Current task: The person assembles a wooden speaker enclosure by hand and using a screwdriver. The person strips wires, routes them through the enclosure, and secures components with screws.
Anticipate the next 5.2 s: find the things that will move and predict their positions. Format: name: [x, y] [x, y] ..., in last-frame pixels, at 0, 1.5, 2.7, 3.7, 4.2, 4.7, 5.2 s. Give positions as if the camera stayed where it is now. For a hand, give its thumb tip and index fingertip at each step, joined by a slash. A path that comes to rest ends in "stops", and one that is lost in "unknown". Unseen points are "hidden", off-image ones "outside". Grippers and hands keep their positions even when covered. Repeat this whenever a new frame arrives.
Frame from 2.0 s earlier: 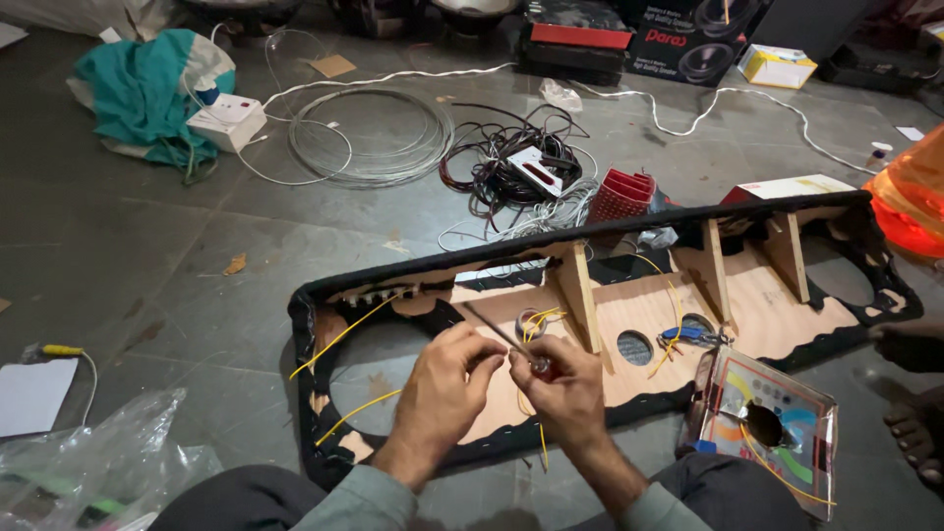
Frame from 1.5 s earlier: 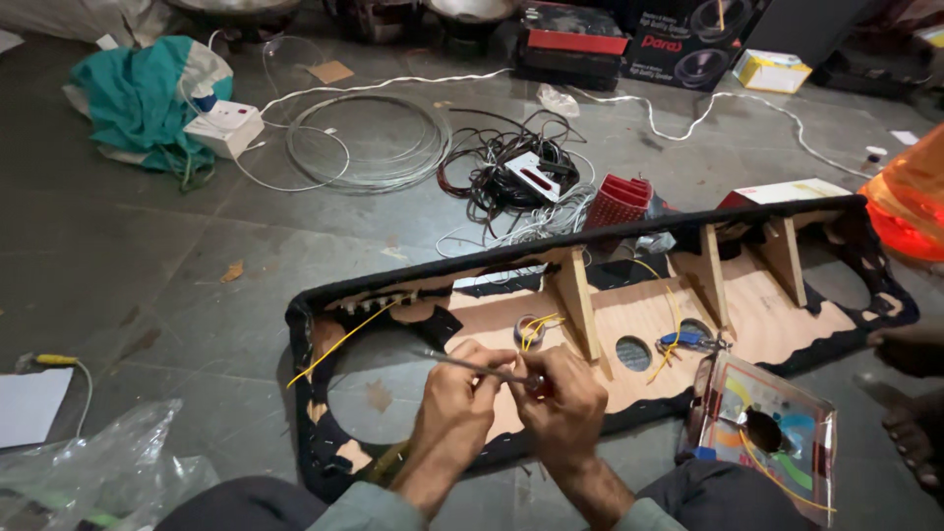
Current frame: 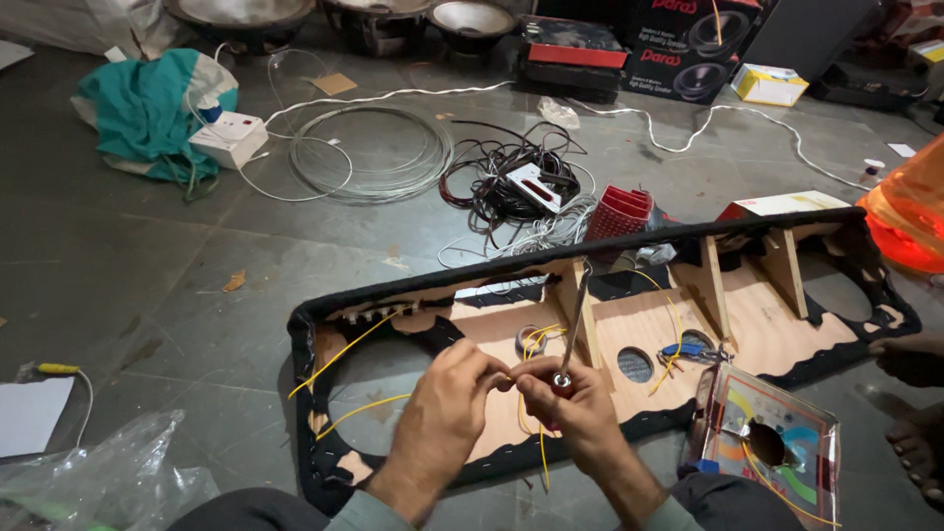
red-handled screwdriver: [569, 347] [586, 335] [421, 374] [421, 381] stops
short yellow wire: [395, 398] [389, 437] [171, 385] [285, 359] [289, 354] stops
left hand: [499, 375]/[501, 375] [503, 372]/[496, 369] [299, 302]/[296, 292] [373, 325]/[365, 316] [373, 318]/[366, 311] stops
right hand: [527, 383]/[517, 377] [531, 372]/[528, 367] [439, 443]/[438, 400] [425, 414]/[425, 402] [430, 417]/[433, 402] [423, 425]/[434, 400] [423, 424]/[436, 398]

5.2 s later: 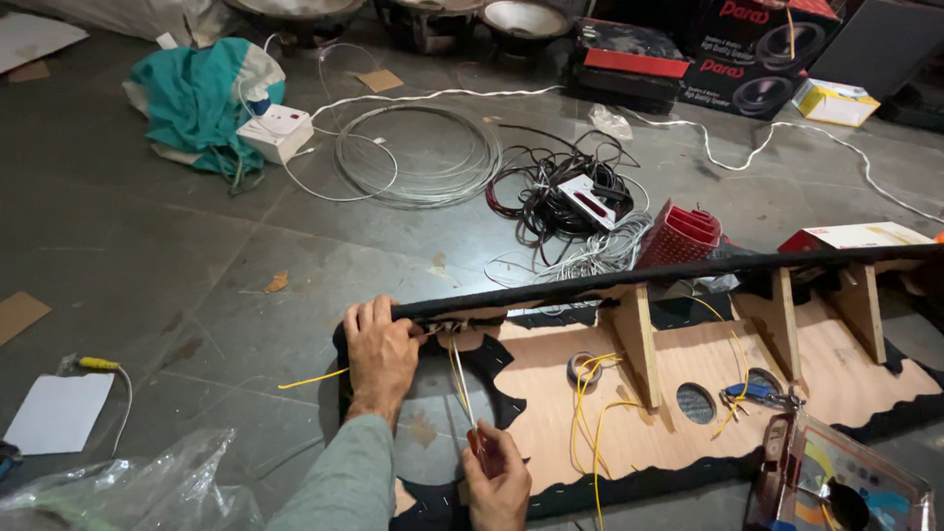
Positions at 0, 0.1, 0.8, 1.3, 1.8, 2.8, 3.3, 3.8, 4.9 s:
right hand: [465, 450]/[479, 423] [464, 451]/[478, 423] [464, 447]/[477, 424] [460, 446]/[474, 423] [460, 438]/[475, 424] [469, 429]/[473, 426] [474, 430]/[470, 428] [463, 433]/[475, 418] [460, 442]/[475, 425]

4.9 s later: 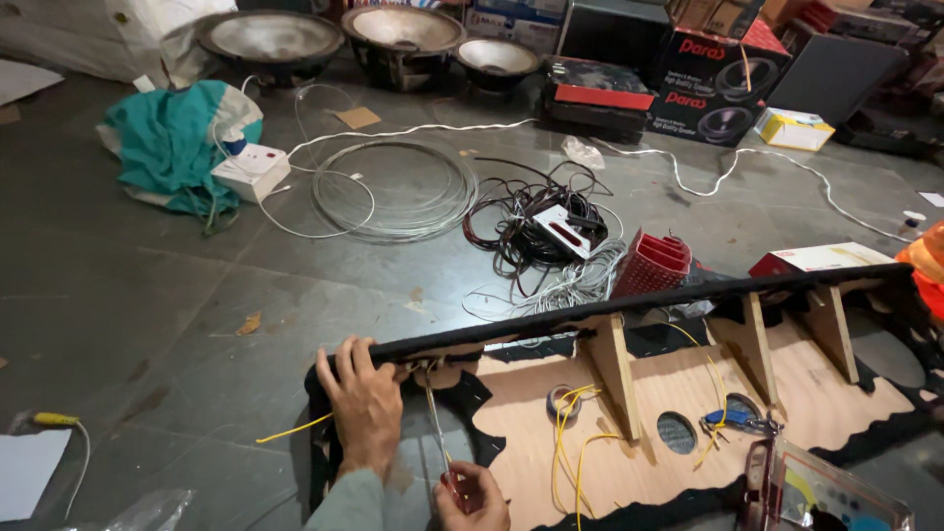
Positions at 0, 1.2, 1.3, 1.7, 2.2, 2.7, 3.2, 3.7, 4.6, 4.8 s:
short yellow wire: [319, 419] [325, 423] [326, 422] [326, 424] [327, 424] [329, 424] [331, 424] [329, 427] [330, 433] [330, 435]
right hand: [439, 488]/[455, 469] [455, 471]/[445, 488] [441, 474]/[450, 484] [454, 471]/[437, 486] [457, 473]/[436, 488] [456, 473]/[425, 494] [447, 473]/[430, 492] [443, 480]/[440, 484] [449, 480]/[438, 484] [428, 488]/[447, 478]

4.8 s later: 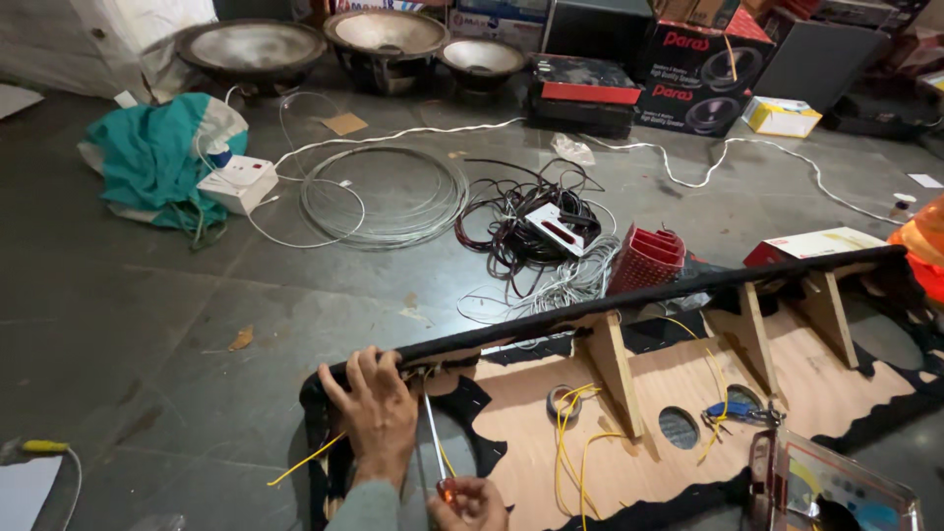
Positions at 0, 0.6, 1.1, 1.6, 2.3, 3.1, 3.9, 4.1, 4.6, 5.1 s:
red-handled screwdriver: [437, 454] [442, 450] [443, 447] [447, 442] [670, 502] [637, 434] [582, 472] outside outside [550, 514]
short yellow wire: [330, 442] [338, 444] [340, 442] [342, 441] [354, 436] stops
short yellow wire: [558, 450] [558, 450] [558, 450] [558, 450] [558, 450] [590, 469] [448, 510] [597, 497] [576, 501] [562, 470]
left hand: [396, 370]/[393, 358] [400, 364]/[392, 341] [397, 361]/[388, 339] [400, 363]/[391, 338] [560, 389]/[562, 368] [623, 398]/[619, 385] [599, 479]/[576, 454] [579, 516]/[597, 493] [589, 520]/[557, 497] [557, 480]/[549, 473]
right hand: [434, 489]/[452, 478] [446, 487]/[453, 482] [448, 487]/[451, 488] [456, 470]/[449, 476] [648, 479]/[665, 479] [672, 436]/[672, 398] [625, 481]/[636, 480] [631, 524]/[636, 521] [610, 520]/[621, 518] [584, 483]/[591, 482]

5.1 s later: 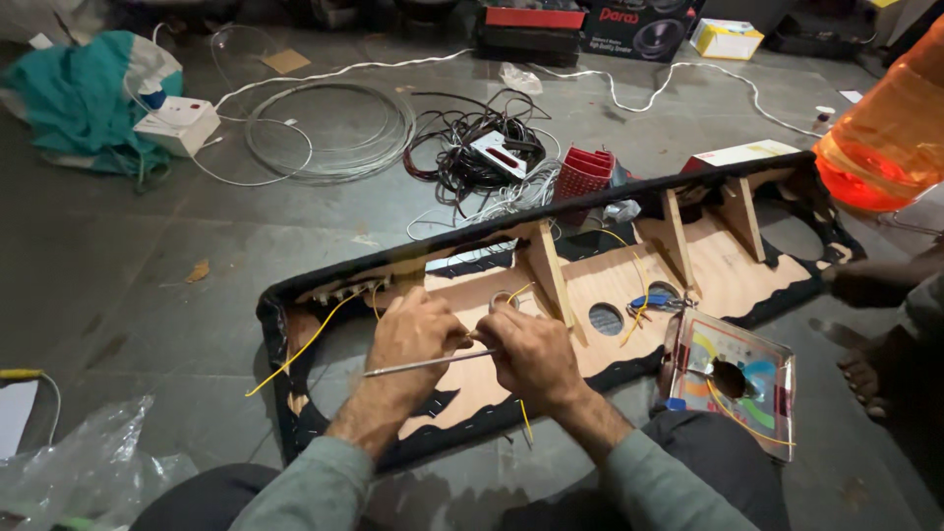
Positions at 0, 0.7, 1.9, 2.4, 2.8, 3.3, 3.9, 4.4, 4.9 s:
red-handled screwdriver: [454, 358] [475, 325] [491, 316] [551, 289] [543, 289] [533, 282] [537, 283] [519, 293] [391, 425]
short yellow wire: [472, 335] [462, 326] [474, 318] [481, 322] [440, 327] [469, 317] [468, 315] [404, 305] [309, 297]
left hand: [465, 339]/[459, 335] [464, 323]/[466, 315] [468, 317]/[473, 307] [473, 320]/[477, 311] [467, 322]/[468, 313] [460, 314]/[459, 308] [448, 313]/[449, 303] [382, 302]/[378, 295] [291, 301]/[287, 291]
right hand: [482, 334]/[487, 332] [475, 324]/[482, 318] [482, 318]/[484, 309] [505, 313]/[488, 316] [495, 317]/[484, 321] [482, 310]/[473, 311] [480, 313]/[473, 311] [474, 320]/[472, 315] [383, 397]/[386, 388]

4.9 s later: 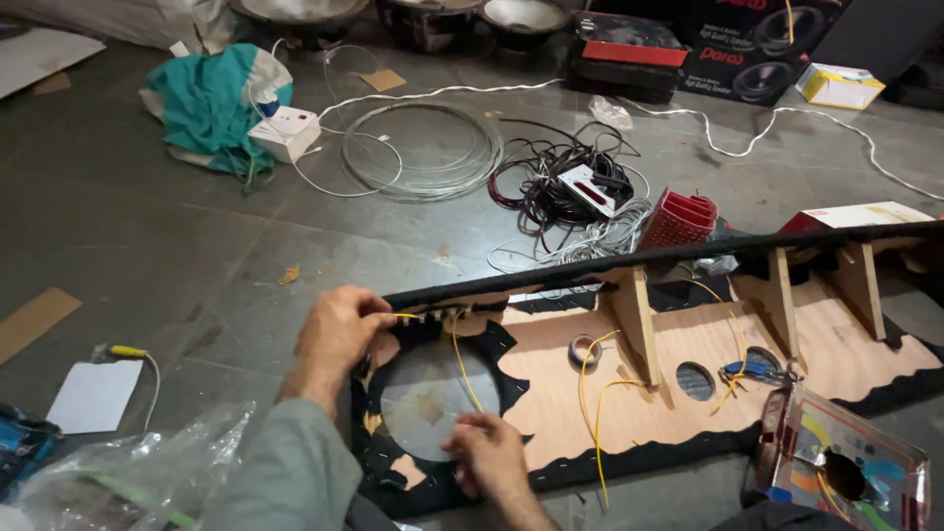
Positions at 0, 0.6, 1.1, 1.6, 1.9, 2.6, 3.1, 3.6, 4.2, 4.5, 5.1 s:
red-handled screwdriver: [463, 460] [459, 384] [453, 391] stops
short yellow wire: [401, 316] hidden hidden hidden hidden hidden hidden hidden hidden hidden [417, 428]
left hand: [390, 320]/[387, 309] [411, 306]/[399, 305] [408, 317]/[396, 314] stops
right hand: [460, 429]/[461, 419] [458, 415]/[459, 408] [457, 419]/[452, 414] [463, 411]/[449, 411] [460, 412]/[447, 412] [453, 411]/[470, 410] [453, 413]/[455, 418] [448, 422]/[456, 413] [450, 419]/[465, 411] [450, 423]/[466, 408] [461, 418]/[462, 414]

